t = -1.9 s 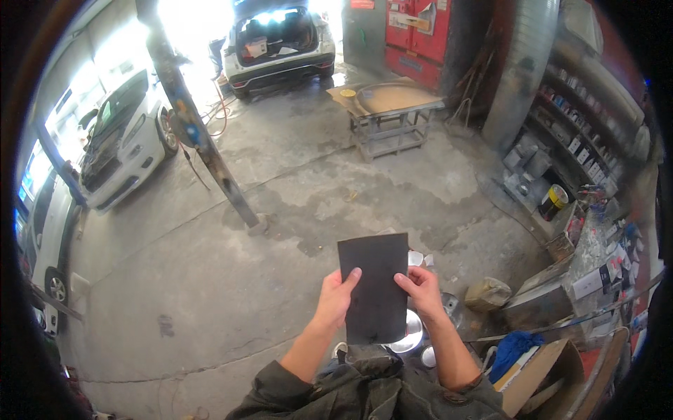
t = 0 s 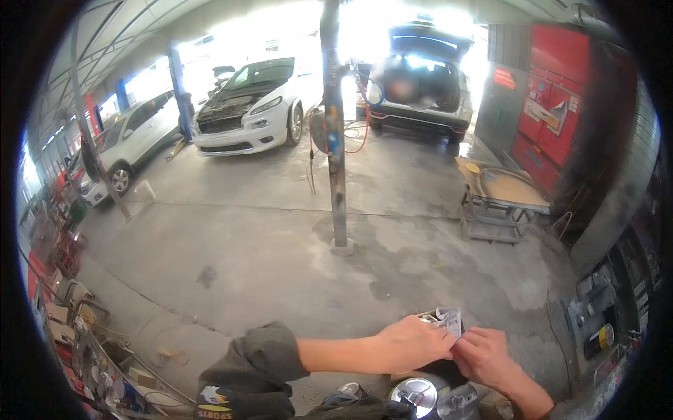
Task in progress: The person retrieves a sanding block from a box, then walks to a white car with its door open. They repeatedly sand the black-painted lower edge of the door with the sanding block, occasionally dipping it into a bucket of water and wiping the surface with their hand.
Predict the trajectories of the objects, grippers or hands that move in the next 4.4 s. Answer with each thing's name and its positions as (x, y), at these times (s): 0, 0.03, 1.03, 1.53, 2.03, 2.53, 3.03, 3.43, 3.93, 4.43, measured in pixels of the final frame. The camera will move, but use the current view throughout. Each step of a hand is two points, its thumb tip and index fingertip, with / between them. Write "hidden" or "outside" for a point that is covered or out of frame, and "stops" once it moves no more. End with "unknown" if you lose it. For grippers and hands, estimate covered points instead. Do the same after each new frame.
black sandpaper sheet with yellow backing: (440, 374) (438, 381) (435, 398) (421, 416) (436, 363) (396, 325) (411, 366) (412, 369) (378, 349) (371, 335)
left hand: (445, 359)/(437, 345) (442, 364)/(435, 350) (421, 375)/(419, 371) (392, 400)/(367, 386) (409, 358)/(401, 355) (427, 348)/(415, 344) (413, 342)/(416, 332) (416, 341)/(418, 332) (417, 342)/(417, 337) (423, 329)/(412, 329)
right hand: (449, 353)/(462, 354) (448, 358)/(462, 359) (438, 383)/(458, 383) (456, 412)/(474, 407) (471, 358)/(484, 347) (436, 335)/(436, 323) (426, 333)/(430, 329) (428, 329)/(430, 327) (430, 331)/(429, 330) (439, 330)/(440, 332)

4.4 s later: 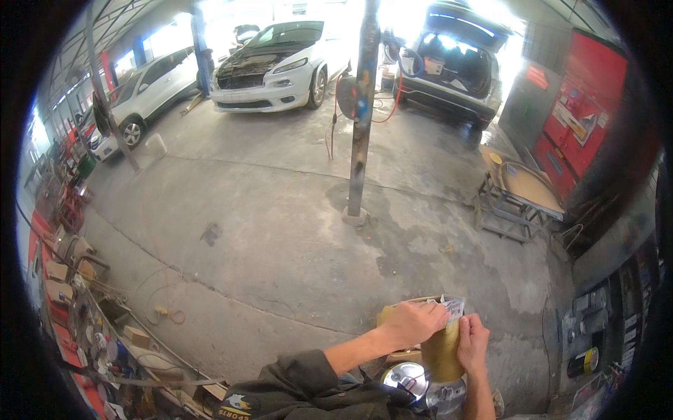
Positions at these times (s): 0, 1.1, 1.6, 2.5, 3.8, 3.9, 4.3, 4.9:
black sandpaper sheet with yellow backing: (391, 317) (422, 303) (431, 309) (431, 310) (383, 295) (356, 286) (271, 228) (253, 164)
black sandpaper sheet with yellow backing: (443, 353) (474, 322) (478, 334) (477, 343) hidden hidden hidden hidden
left hand: (447, 319)/(436, 318) (408, 300)/(405, 280) (413, 295)/(407, 298) (418, 291)/(416, 297) (368, 283)/(371, 282) (340, 273)/(344, 269) (243, 228)/(249, 224) (244, 165)/(242, 165)
right hand: (458, 322)/(458, 324) (490, 339)/(492, 329) (505, 339)/(494, 346) (488, 350)/(486, 346) outside outside/(480, 419) (281, 246)/(282, 246) (257, 162)/(259, 165)

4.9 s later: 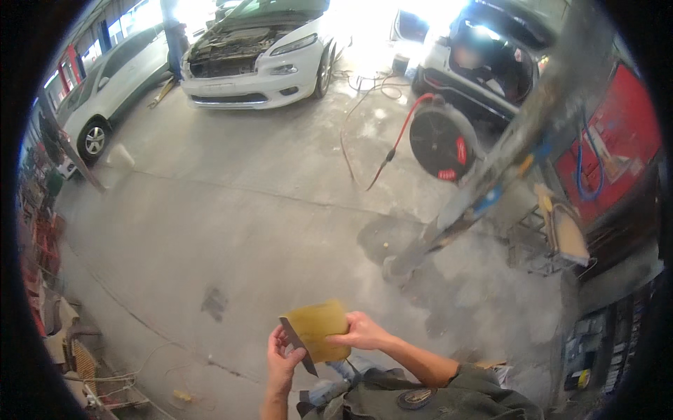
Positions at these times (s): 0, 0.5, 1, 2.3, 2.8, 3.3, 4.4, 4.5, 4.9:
black sandpaper sheet with yellow backing: (317, 333) (298, 170) (315, 102) (368, 42) (388, 36) (396, 31) (395, 24) stops
left hand: (303, 345)/(289, 327) (291, 174)/(289, 172) (315, 99)/(312, 96) (369, 43)/(369, 45) (389, 38)/(388, 39) (395, 32)/(396, 33) (393, 24)/(393, 26) (392, 23)/(392, 25) (390, 20)/(389, 22)
right hand: (329, 338)/(328, 329) (319, 150)/(311, 154) (322, 96)/(320, 100) (369, 38)/(370, 40) (388, 32)/(387, 34) (396, 29)/(396, 31) (395, 21)/(395, 22) stops

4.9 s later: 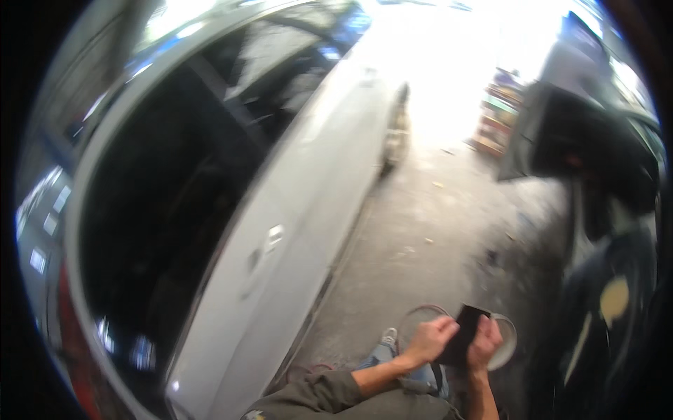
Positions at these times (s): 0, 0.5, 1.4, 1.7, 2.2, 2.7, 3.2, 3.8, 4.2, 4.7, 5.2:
black sandpaper sheet with yellow backing: (463, 336) (520, 248) (590, 251) (570, 220) (551, 199) (564, 218) (565, 227) (563, 251) (571, 246) (573, 252) (578, 271)
worn wet black sandpaper piece: hidden hidden (621, 253) (621, 253) (612, 260) (568, 309) (496, 345) (489, 343) stops
left hand: (455, 324)/(453, 321) (515, 229)/(504, 238) (590, 243)/(585, 239) (571, 212)/(566, 211) (551, 190)/(546, 190) (568, 209)/(561, 208) (570, 220)/(563, 219) (570, 243)/(562, 244) (582, 242)/(576, 241) (586, 249)/(579, 245) (583, 259)/(574, 257)
right hand: (485, 315)/(478, 331) (540, 231)/(533, 244) (608, 260)/(599, 264) (616, 251)/(619, 257) (613, 259)/(616, 253) (583, 300)/(579, 304) (510, 345)/(507, 350) (565, 253)/(573, 251) (577, 254)/(570, 256) (583, 264)/(575, 265) (590, 287)/(583, 283)

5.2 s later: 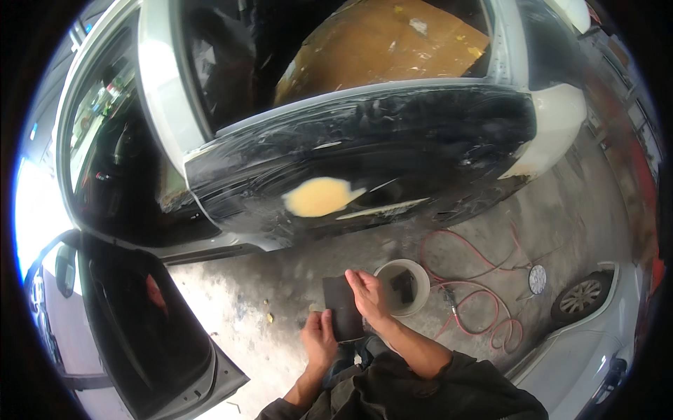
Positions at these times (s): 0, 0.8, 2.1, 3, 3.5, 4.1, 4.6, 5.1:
black sandpaper sheet with yellow backing: (343, 308) (334, 282) (393, 179) (417, 176) (329, 207) (378, 199) (408, 198) (441, 190)
left hand: (324, 309)/(327, 321) (325, 301)/(335, 303) (193, 202)/(190, 194) (172, 197)/(174, 187) (186, 197)/(185, 189) (184, 202)/(183, 193) (181, 202)/(178, 191) (177, 204)/(173, 193)
right hand: (349, 271)/(345, 280) (327, 298)/(322, 299) (383, 184)/(397, 172) (416, 175)/(442, 165) (335, 199)/(335, 186) (382, 199)/(400, 186) (390, 194)/(418, 197) (420, 188)/(444, 184)

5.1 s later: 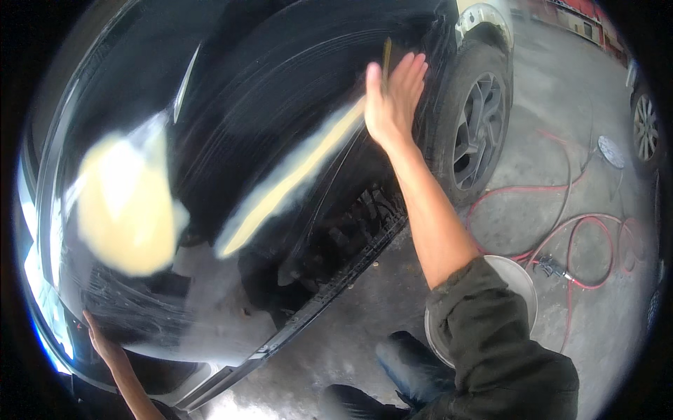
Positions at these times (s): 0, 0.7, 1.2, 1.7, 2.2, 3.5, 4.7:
black sandpaper sheet with yellow backing: (393, 69) (357, 158) (405, 134) (395, 161) (393, 128) (413, 141) (402, 216)
right hand: (349, 89)/(396, 67) (335, 149)/(390, 123) (388, 121)/(419, 110) (389, 158)/(410, 146) (388, 132)/(411, 124) (401, 132)/(425, 107) (402, 213)/(411, 207)

